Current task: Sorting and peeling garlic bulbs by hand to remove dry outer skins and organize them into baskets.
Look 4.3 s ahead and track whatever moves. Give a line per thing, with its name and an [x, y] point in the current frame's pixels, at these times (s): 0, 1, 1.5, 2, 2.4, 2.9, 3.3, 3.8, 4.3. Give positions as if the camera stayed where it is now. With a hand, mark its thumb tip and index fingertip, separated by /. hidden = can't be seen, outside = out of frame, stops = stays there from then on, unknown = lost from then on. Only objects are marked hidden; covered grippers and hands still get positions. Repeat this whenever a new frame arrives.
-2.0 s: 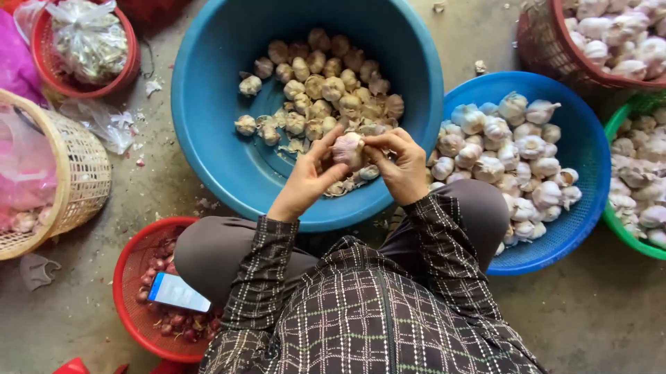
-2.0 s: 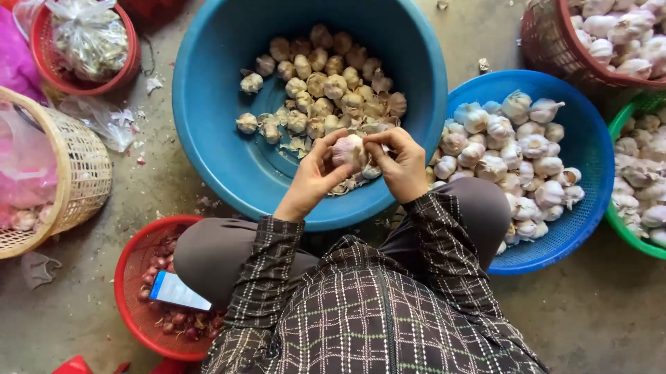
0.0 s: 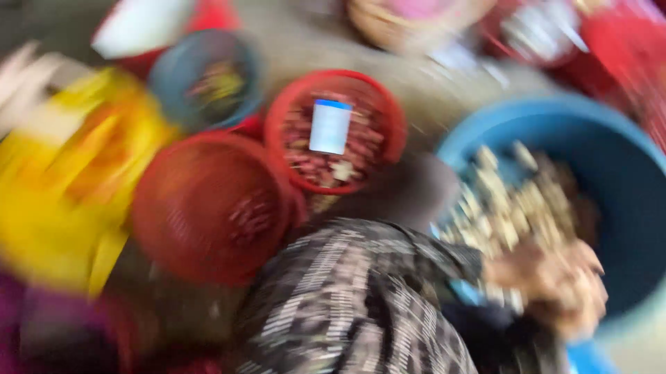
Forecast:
white garlic bulb: hidden hidden hidden [489, 250] [604, 330] [609, 354] [615, 363] outside outside
left hand: [431, 162]/[450, 137] [568, 232]/[575, 235] [461, 250]/[460, 240] [499, 260]/[493, 245] [649, 327]/[636, 332] outside/[660, 354] outside/[654, 358] [476, 262]/[481, 249] [479, 278]/[474, 256]

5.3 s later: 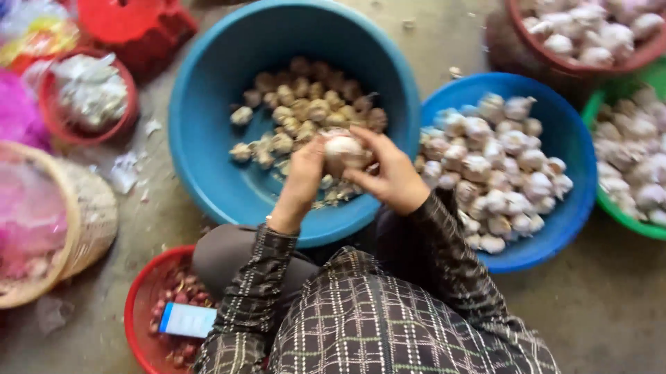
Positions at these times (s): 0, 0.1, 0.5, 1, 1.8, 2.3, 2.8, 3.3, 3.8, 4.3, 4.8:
large white garlic bulb: [343, 153] [342, 158] [338, 161] [333, 169] [337, 159] [321, 154] [353, 170] [358, 177] [344, 174] [351, 172] [350, 177]
left hand: [319, 140]/[335, 142] [323, 147]/[337, 144] [330, 168]/[332, 144] [333, 171]/[330, 150] [337, 169]/[327, 134] [304, 156]/[309, 144] [340, 175]/[341, 158] [353, 192]/[339, 148] [339, 190]/[328, 138] [345, 182]/[342, 152] [348, 187]/[346, 151]
right hand: [343, 172]/[355, 125] [332, 180]/[342, 132] [338, 173]/[338, 134] [333, 188]/[337, 157] [341, 169]/[345, 164] [334, 178]/[337, 178] [350, 162]/[339, 154] [385, 140]/[369, 160] [370, 153]/[366, 148] [350, 163]/[341, 158] [364, 161]/[348, 163]

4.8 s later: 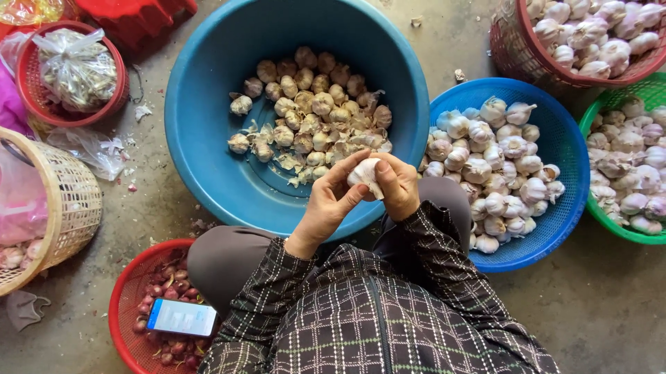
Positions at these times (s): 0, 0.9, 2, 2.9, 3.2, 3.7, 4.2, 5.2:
large white garlic bulb: [367, 177] [352, 159] [373, 206] hidden hidden hidden hidden hidden
cream garlic bulb: hidden hidden hidden [332, 161] [352, 174] [359, 181] [376, 179] [363, 187]
left hand: [368, 186]/[366, 149] [349, 167]/[347, 132] [367, 222]/[373, 197] [333, 158]/[326, 153] [336, 162]/[346, 174] [349, 172]/[352, 167] [365, 175]/[366, 195] [362, 173]/[359, 184]
right hand: [382, 161]/[364, 162] [366, 166]/[365, 144] [397, 197]/[377, 189] [393, 177]/[393, 164] [358, 179]/[357, 162] [374, 171]/[357, 162] [387, 168]/[365, 170] [373, 187]/[366, 171]

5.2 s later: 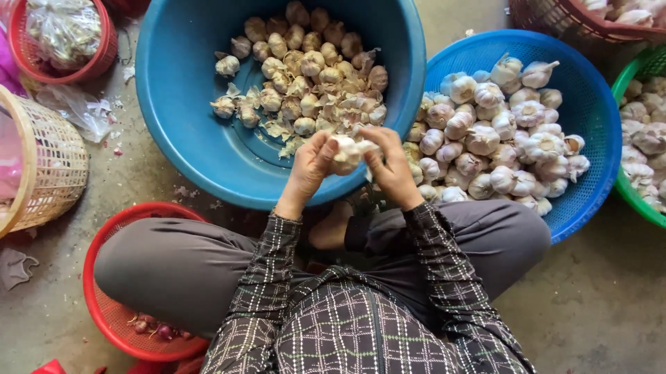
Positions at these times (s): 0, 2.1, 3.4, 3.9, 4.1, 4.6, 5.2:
small white garlic bulb: hidden hidden [345, 150] [342, 153] [344, 155] [344, 167] [324, 163]
left hand: [342, 136]/[342, 151] [392, 68]/[400, 50] [326, 152]/[330, 138] [335, 157]/[335, 135] [336, 157]/[338, 140] [348, 158]/[346, 158] [312, 138]/[330, 148]
right hand: [359, 154]/[354, 137] [386, 142]/[389, 119] [360, 154]/[366, 124] [338, 167]/[347, 138] [338, 169]/[348, 145] [343, 174]/[338, 167] [372, 194]/[362, 202]

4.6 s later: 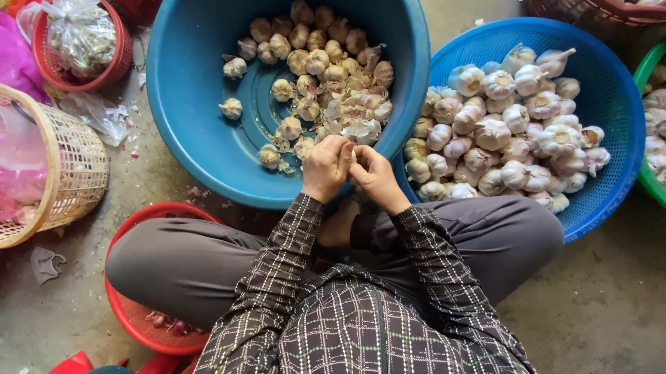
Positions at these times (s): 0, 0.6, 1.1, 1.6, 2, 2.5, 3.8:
small white garlic bulb: [351, 155] [331, 151] [544, 160] hidden hidden hidden hidden
white garlic bulb: hidden hidden hidden [330, 149] [365, 144] [357, 147] [364, 166]
left hand: [353, 145]/[352, 146] [319, 127]/[337, 137] [306, 121]/[306, 112] [340, 143]/[325, 132] [356, 135]/[362, 140] [339, 134]/[360, 143] [354, 141]/[358, 149]
right hand: [351, 162]/[345, 155] [379, 182]/[369, 190] [561, 159]/[557, 148] [416, 125]/[410, 110] [367, 141]/[366, 124] [371, 141]/[358, 136] [368, 147]/[361, 144]

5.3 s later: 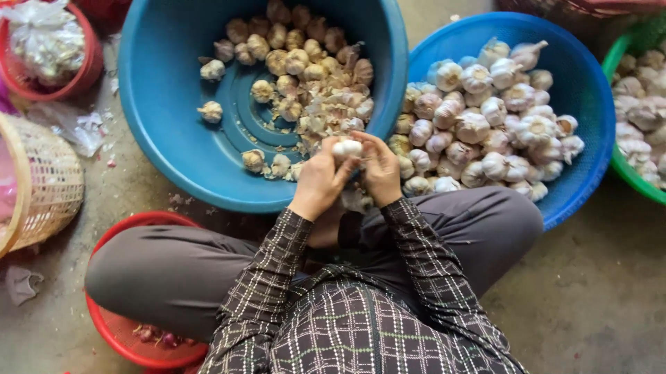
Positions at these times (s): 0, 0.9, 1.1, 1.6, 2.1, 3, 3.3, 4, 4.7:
white garlic bulb: [348, 151] [492, 115] [508, 95] hidden hidden hidden hidden hidden hidden
tan garlic bulb: hidden hidden hidden [279, 104] [299, 114] [325, 169] [332, 173] [469, 130] [559, 149]
left hand: [357, 163]/[339, 150] [315, 102]/[314, 81] [322, 116]/[311, 102] [301, 138]/[302, 115] [297, 125]/[306, 126] [325, 151]/[325, 152] [292, 131]/[298, 106] [296, 166]/[276, 163] [299, 120]/[306, 124]
right hand: [368, 142]/[354, 131] [487, 137]/[457, 123] [424, 136]/[413, 121] [351, 147]/[348, 134] [335, 156]/[340, 132] [335, 164]/[335, 158] [332, 162]/[326, 149] [494, 121]/[480, 117] [597, 151]/[574, 148]

